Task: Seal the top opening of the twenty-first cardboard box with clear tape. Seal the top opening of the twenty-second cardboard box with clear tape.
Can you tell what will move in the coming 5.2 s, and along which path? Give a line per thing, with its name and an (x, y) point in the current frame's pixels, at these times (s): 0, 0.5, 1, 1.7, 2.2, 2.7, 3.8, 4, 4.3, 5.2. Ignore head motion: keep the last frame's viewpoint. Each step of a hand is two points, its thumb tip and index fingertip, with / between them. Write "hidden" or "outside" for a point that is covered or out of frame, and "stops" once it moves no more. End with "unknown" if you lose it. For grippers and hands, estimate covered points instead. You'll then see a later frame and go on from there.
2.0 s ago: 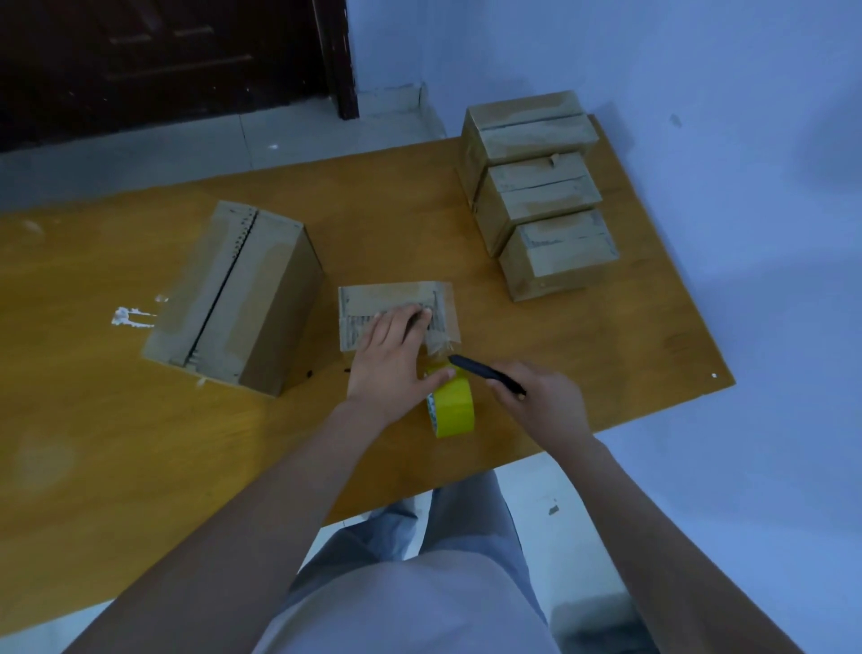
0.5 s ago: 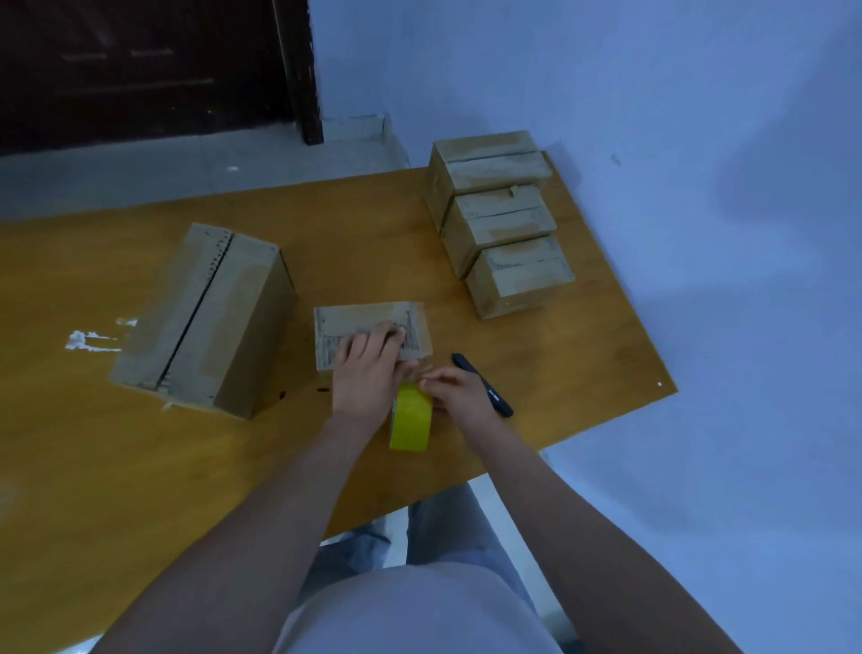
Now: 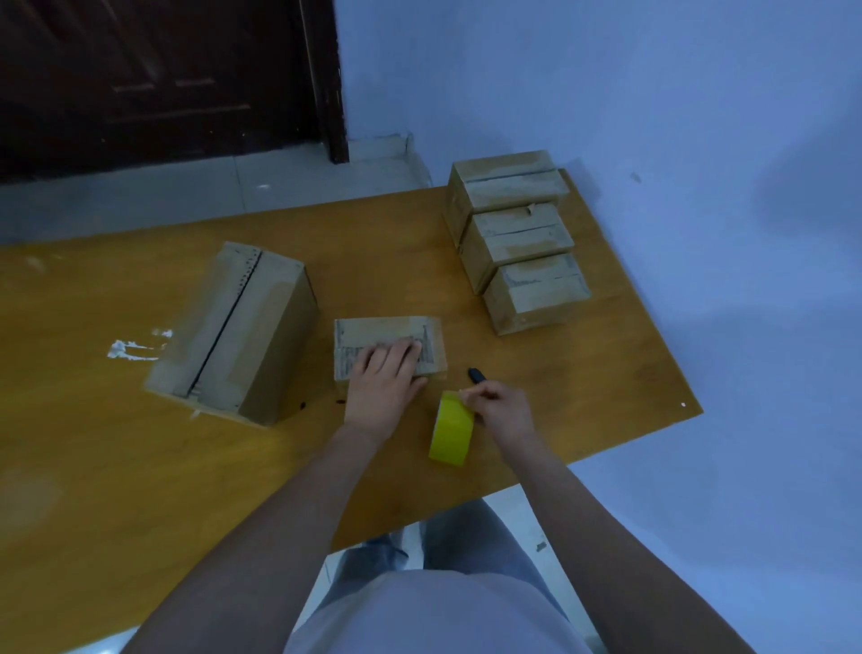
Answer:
small cardboard box with printed top: (389, 353) (386, 353) (382, 358) (379, 358) (391, 358) (383, 357) (390, 353) (386, 356) (402, 326) (430, 258)
yellowish roll of clear tape: (453, 429) (478, 429) (477, 433) (482, 426) (494, 414) (494, 420) (481, 434) (467, 436) (460, 414) (447, 329)
left hand: (420, 375)/(409, 345) (439, 336)/(415, 320) (431, 322)/(422, 326) (450, 323)/(433, 339) (447, 340)/(437, 342) (431, 394)/(432, 388) (420, 390)/(375, 346) (386, 390)/(376, 333) (398, 358)/(394, 310) (403, 275)/(402, 238)
right hand: (461, 398)/(458, 399) (480, 400)/(480, 399) (478, 405)/(474, 406) (477, 394)/(476, 395) (491, 383)/(496, 384) (488, 387)/(492, 391) (461, 406)/(467, 405) (443, 404)/(450, 412) (439, 378)/(447, 385) (451, 296)/(440, 300)

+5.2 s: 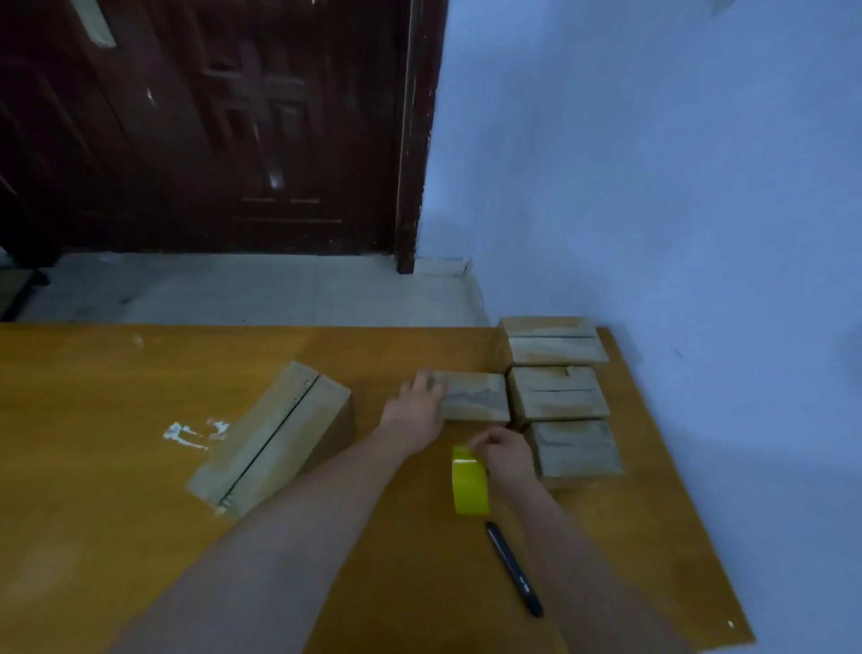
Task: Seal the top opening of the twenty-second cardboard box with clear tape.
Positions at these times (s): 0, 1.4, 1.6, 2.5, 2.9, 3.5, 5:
large long cardboard box: (272, 440) (369, 481) stops
yellowish roll of clear tape: (470, 481) (489, 510) (455, 460) (489, 397) (444, 357) (462, 439) (506, 453)
left hand: (438, 417)/(444, 379) (416, 489)/(415, 427) (454, 432)/(427, 427) (468, 345)/(460, 354) (394, 355)/(420, 358) (290, 407)/(293, 417) (299, 426)/(300, 432)
right hand: (479, 446)/(469, 449) (462, 459)/(461, 466) (439, 407)/(437, 409) (465, 337)/(461, 328) (475, 349)/(454, 348) (426, 420)/(470, 425) (457, 436)/(499, 433)

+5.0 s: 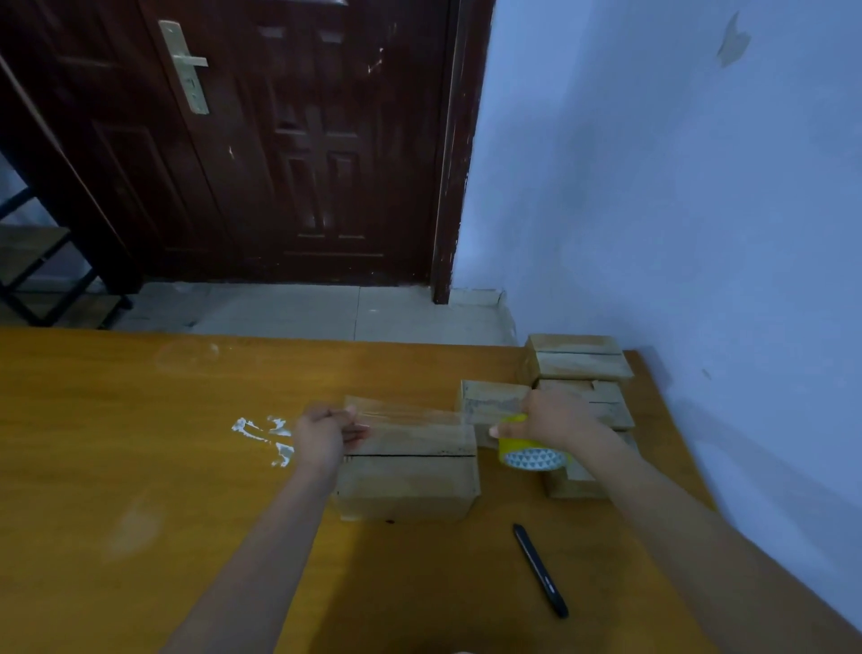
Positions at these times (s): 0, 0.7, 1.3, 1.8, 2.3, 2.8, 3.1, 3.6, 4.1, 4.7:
large long cardboard box: (407, 468) (407, 468) (407, 468) (407, 468) (407, 468) (407, 468) (406, 467) (405, 468) (389, 459) (380, 452)
yellowish roll of clear tape: (531, 445) (522, 448) (513, 464) (509, 464) (504, 467) (504, 470) (504, 470) (501, 477) (469, 515) (453, 556)
left hand: (351, 412)/(353, 417) (331, 445)/(334, 444) (322, 435)/(330, 435) (323, 437)/(335, 444) (322, 439)/(329, 444) (320, 457)/(322, 465) (328, 464)/(333, 471) (334, 455)/(339, 459) (312, 410)/(314, 406) (418, 476)/(409, 456)
right hand: (486, 427)/(525, 429) (489, 423)/(522, 433) (481, 434)/(510, 454) (478, 435)/(507, 456) (472, 441)/(506, 458) (471, 442)/(503, 460) (471, 443)/(503, 459) (470, 450)/(503, 467) (458, 495)/(455, 504) (440, 528)/(457, 557)

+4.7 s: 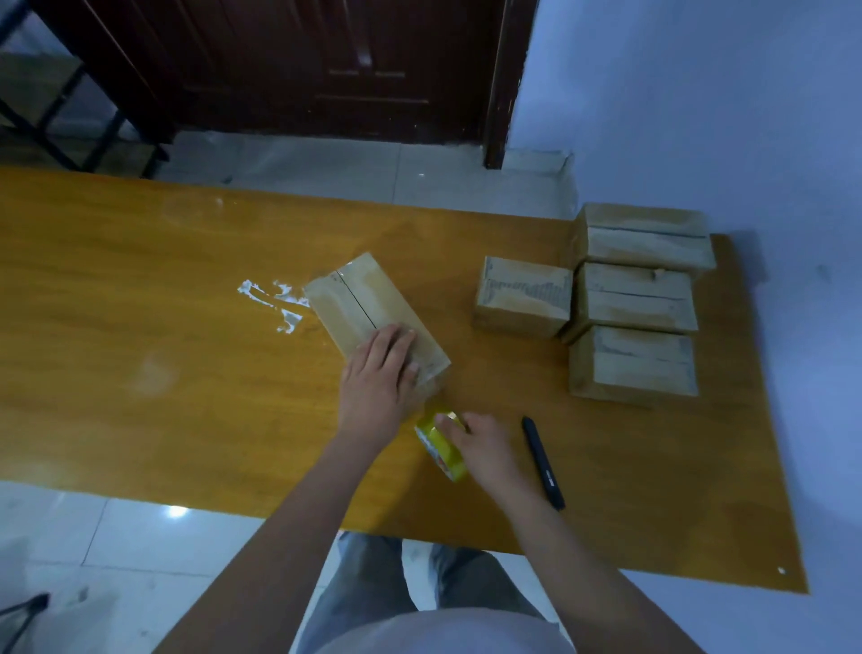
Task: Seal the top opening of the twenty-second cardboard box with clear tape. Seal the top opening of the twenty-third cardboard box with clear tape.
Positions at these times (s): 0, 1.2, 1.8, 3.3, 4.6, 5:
large long cardboard box: (376, 330) (378, 332) (377, 331) (378, 330) (391, 392) (391, 392)
yellowish roll of clear tape: (443, 445) (449, 446) (449, 446) (458, 451) (477, 347) (479, 348)
black utility knife: (543, 463) (504, 419) (458, 412) (524, 421) stops
left hand: (414, 361)/(409, 338) (448, 421)/(414, 363) (445, 423)/(415, 363) (421, 386)/(420, 360) (471, 284)/(437, 304) (477, 291)/(458, 303)
right hand: (435, 415)/(451, 445) (494, 424)/(497, 414) (458, 411)/(460, 404) (450, 429)/(447, 419) (499, 290)/(504, 263) (486, 350)/(471, 354)

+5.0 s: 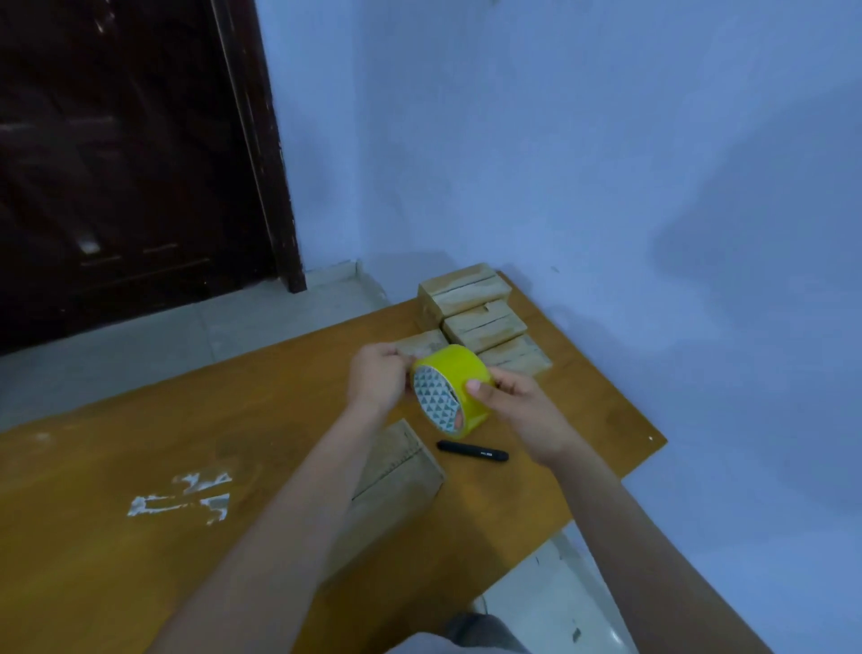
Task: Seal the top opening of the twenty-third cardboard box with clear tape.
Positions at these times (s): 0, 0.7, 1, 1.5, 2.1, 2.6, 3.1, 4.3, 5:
large long cardboard box: (377, 492) (377, 492) (377, 492) (377, 492) (378, 493) (370, 486) (340, 480) (343, 465) (343, 462)
yellowish roll of clear tape: (451, 390) (470, 503) (470, 503) (468, 506) (463, 507) (457, 505) (442, 514) (439, 497) (439, 497)
black utility knife: (473, 450) (473, 450) (473, 450) (473, 450) (473, 450) (473, 450) (473, 450) (465, 450) (479, 481)
left hand: (412, 363)/(408, 376) (393, 398)/(394, 419) (394, 398)/(394, 422) (391, 399)/(391, 424) (397, 418)/(389, 437) (380, 402)/(383, 402) (415, 466)/(407, 452) (432, 487)/(396, 424) (431, 488)/(393, 431)
right hand: (464, 382)/(453, 394) (453, 474)/(479, 499) (451, 475)/(472, 497) (451, 476)/(468, 498) (449, 478)/(473, 501) (445, 476)/(468, 499) (434, 500)/(434, 517) (473, 457)/(476, 442) (485, 485)/(475, 471)

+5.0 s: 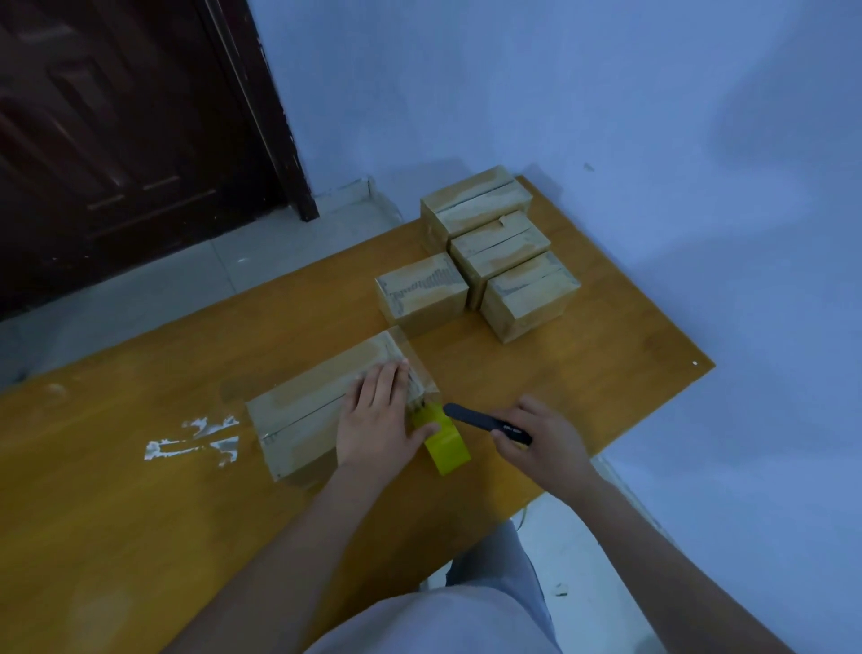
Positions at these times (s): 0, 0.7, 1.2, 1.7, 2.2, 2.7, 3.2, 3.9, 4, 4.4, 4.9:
large long cardboard box: (339, 407) (340, 409) (340, 406) (338, 405) (331, 406) (318, 407) stops
yellowish roll of clear tape: (443, 441) (443, 441) (443, 436) (436, 447) (449, 469) (446, 470) (449, 464) (451, 462) (450, 462) (450, 465) (446, 470)
black utility knife: (488, 423) (489, 396) (499, 411) stops
left hand: (436, 431)/(393, 371) (437, 424)/(395, 360) (435, 425)/(394, 365) (420, 393)/(395, 365) (412, 411)/(393, 372) (405, 341)/(370, 318) (393, 342)/(389, 339) (408, 338)/(397, 344) (410, 338)/(400, 346) (414, 342)/(405, 348) (418, 421)/(417, 405)
right hand: (494, 428)/(483, 413) (494, 399)/(491, 390) (442, 409)/(436, 398) (426, 417)/(420, 415) (458, 432)/(454, 432) (456, 438)/(453, 438) (455, 432)/(450, 431) (453, 422)/(449, 424) (455, 423)/(450, 423) (453, 425)/(447, 427) (454, 428)/(452, 436)

